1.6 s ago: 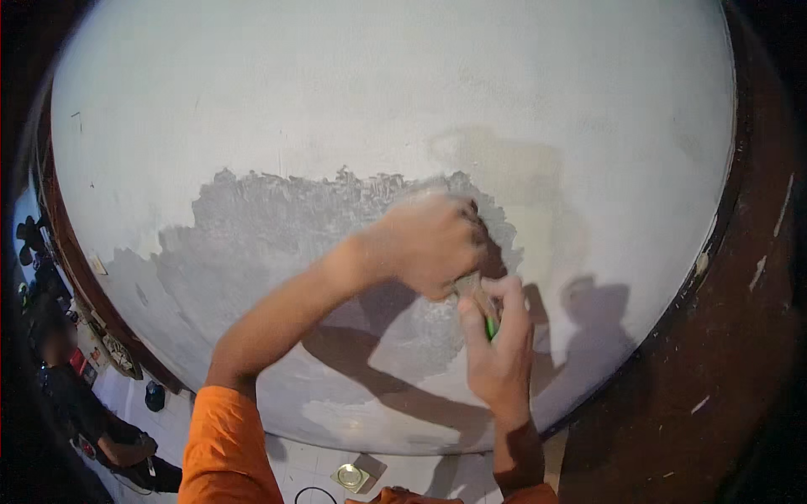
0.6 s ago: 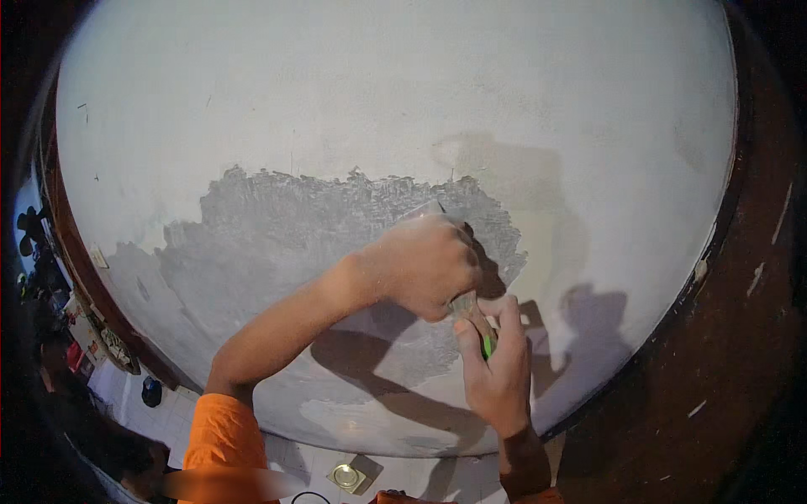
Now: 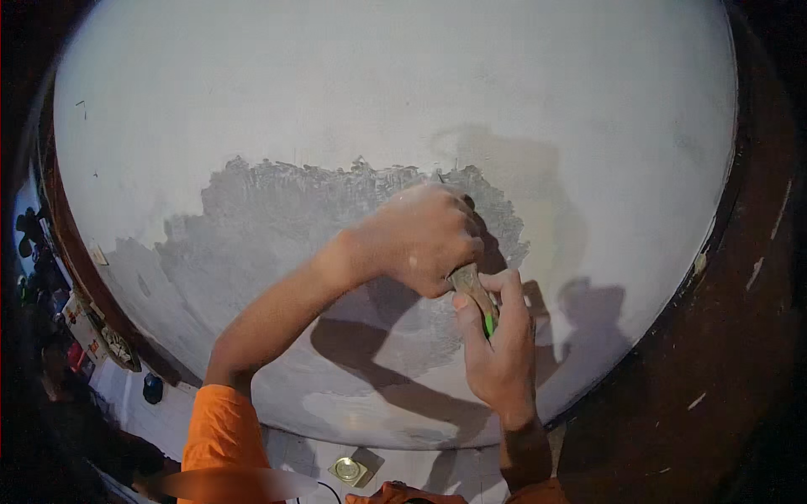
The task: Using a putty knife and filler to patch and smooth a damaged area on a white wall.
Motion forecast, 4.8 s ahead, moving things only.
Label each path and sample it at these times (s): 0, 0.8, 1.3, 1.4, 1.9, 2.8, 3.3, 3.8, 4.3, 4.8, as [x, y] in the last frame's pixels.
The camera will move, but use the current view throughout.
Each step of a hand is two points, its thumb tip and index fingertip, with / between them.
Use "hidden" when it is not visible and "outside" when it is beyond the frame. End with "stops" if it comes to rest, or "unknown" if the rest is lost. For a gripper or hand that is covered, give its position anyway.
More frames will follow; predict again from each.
putty knife with green and gray handle: [462, 272] [444, 274] [439, 266] [431, 285] [436, 351] [512, 452] [512, 444] [473, 404] [457, 375] [457, 331]
left hand: [450, 279]/[457, 253] [431, 277]/[443, 250] [424, 275]/[432, 252] [421, 284]/[423, 262] [420, 351]/[439, 322] [454, 437]/[455, 424] outside [343, 429]/[339, 417] [449, 358]/[460, 342] [450, 322]/[465, 298]
right hand: [466, 300]/[478, 292] [447, 291]/[467, 285] [438, 294]/[459, 288] [431, 306]/[453, 300] [440, 381]/[452, 374] [509, 468]/[512, 458] [510, 461]/[524, 461] [477, 432]/[480, 408] [453, 416]/[474, 367] [426, 406]/[438, 400]

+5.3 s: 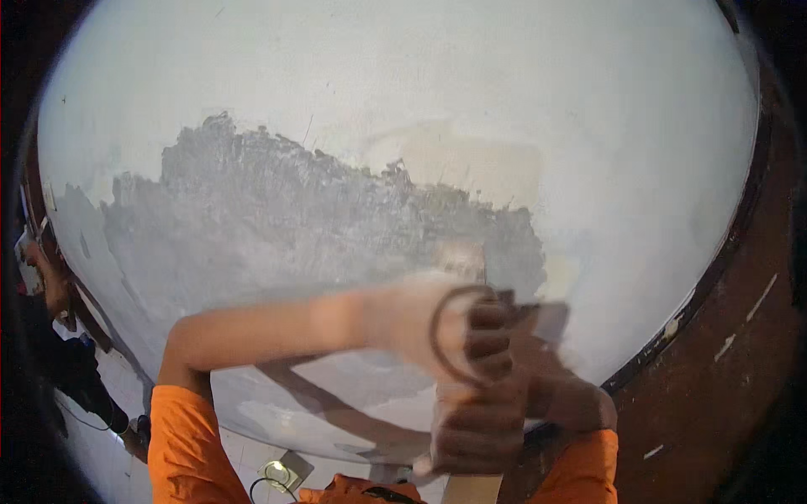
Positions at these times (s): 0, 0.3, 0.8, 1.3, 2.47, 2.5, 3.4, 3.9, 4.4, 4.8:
putty knife with green and gray handle: [472, 334] [479, 310] [483, 303] [499, 324] [452, 342] [455, 338] [400, 283] [392, 349] [415, 311] [431, 280]
left hand: [480, 360]/[483, 346] [487, 365]/[481, 340] [454, 341]/[486, 313] [474, 335]/[500, 316] [407, 350]/[441, 324] [389, 336]/[419, 300] [257, 325]/[225, 288] [260, 334]/[213, 290] unknown
right hand: [403, 394]/[423, 391] [373, 363]/[395, 361] [424, 397]/[447, 398] [434, 425]/[470, 420] [403, 427]/[430, 424] [402, 422]/[425, 420] [353, 402]/[346, 386] [354, 421]/[379, 420] [359, 417]/[378, 412] [375, 382]/[398, 385]

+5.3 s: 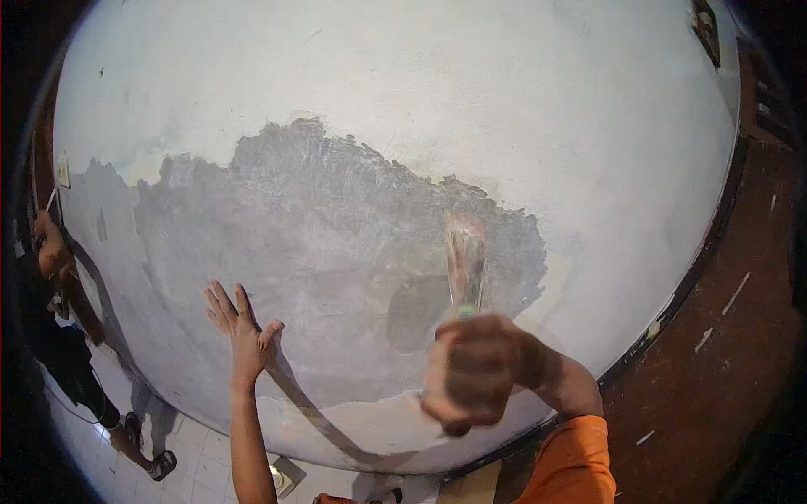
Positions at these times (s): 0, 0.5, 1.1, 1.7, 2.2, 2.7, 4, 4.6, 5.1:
putty knife with green and gray handle: [467, 302] [493, 284] [517, 299] [522, 319] [528, 325] [527, 325] [523, 338] [513, 343] [518, 343]
right hand: [438, 370]/[451, 358] [439, 359]/[471, 370] [461, 382]/[487, 378] [488, 398]/[508, 385] [499, 391]/[504, 385] [500, 386]/[508, 379] [497, 399]/[505, 392] [486, 384]/[488, 379] [489, 381]/[501, 373]

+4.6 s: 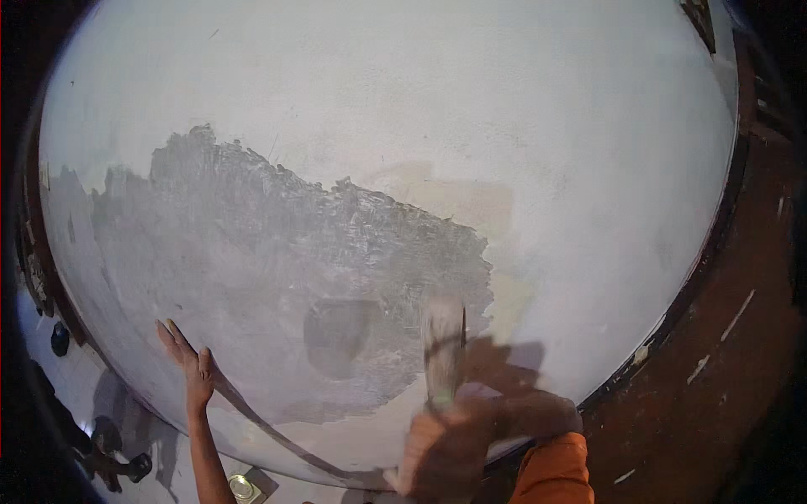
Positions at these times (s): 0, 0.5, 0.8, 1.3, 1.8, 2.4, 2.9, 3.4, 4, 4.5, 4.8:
putty knife with green and gray handle: [443, 384] [446, 386] [432, 362] [447, 376] outside [381, 461] [438, 393] [426, 379] [432, 394] [436, 370] [436, 376]
right hand: [407, 430]/[407, 426] [409, 428]/[424, 420] [395, 425]/[414, 415] [392, 434]/[407, 433] outside [389, 496]/[391, 483] [430, 409]/[430, 388] [423, 399]/[415, 383] [436, 408]/[425, 385] [441, 384]/[424, 371] [442, 379]/[430, 358]

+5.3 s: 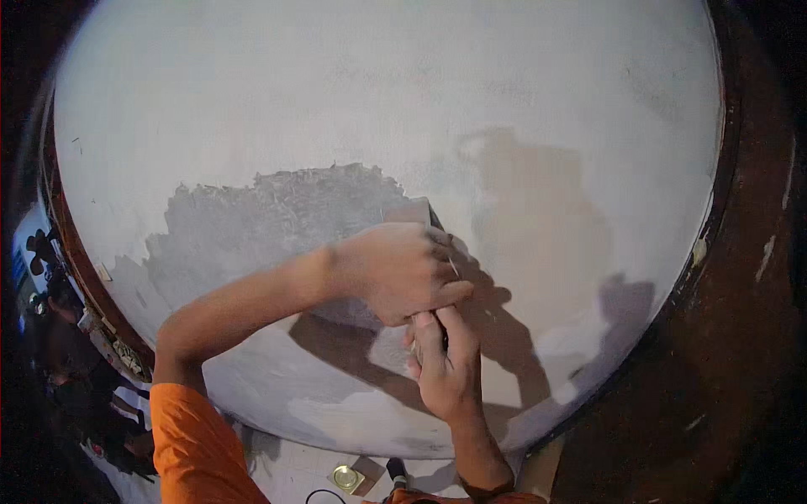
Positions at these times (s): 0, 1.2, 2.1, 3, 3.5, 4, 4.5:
putty knife with green and gray handle: [420, 290] [420, 315] [412, 289] [427, 293] [422, 309] [420, 282] [421, 286]
left hand: [431, 315]/[446, 290] [420, 311]/[449, 285] [416, 295]/[427, 269] [425, 298]/[434, 271] [423, 302]/[428, 278] [410, 285]/[420, 260] [413, 285]/[427, 259]
right hand: [426, 315]/[413, 324] [426, 322]/[410, 299] [421, 311]/[420, 298] [428, 320]/[433, 303] [427, 317]/[429, 307] [426, 299]/[429, 290] [419, 297]/[423, 293]

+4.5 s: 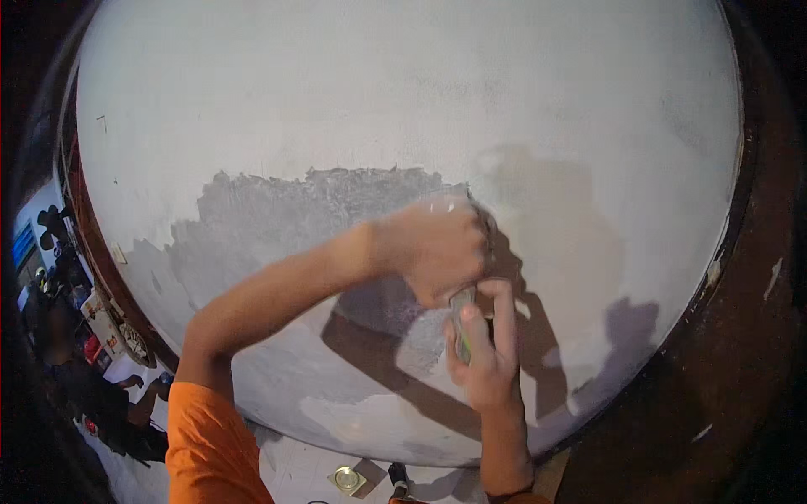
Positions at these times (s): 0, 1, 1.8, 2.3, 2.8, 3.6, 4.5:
putty knife with green and gray handle: [460, 291] [446, 279] [429, 272] [429, 271] [416, 270] [403, 286] [455, 352]
left hand: [451, 289]/[465, 265] [446, 289]/[461, 263] [432, 276]/[443, 252] [431, 269]/[444, 247] [422, 272]/[429, 249] [406, 282]/[413, 260] [423, 251]/[437, 160]
right hand: [463, 301]/[464, 297] [446, 306]/[449, 292] [435, 289]/[438, 283] [434, 284]/[435, 278] [421, 284]/[426, 277] [397, 294]/[405, 283] [445, 378]/[452, 359]

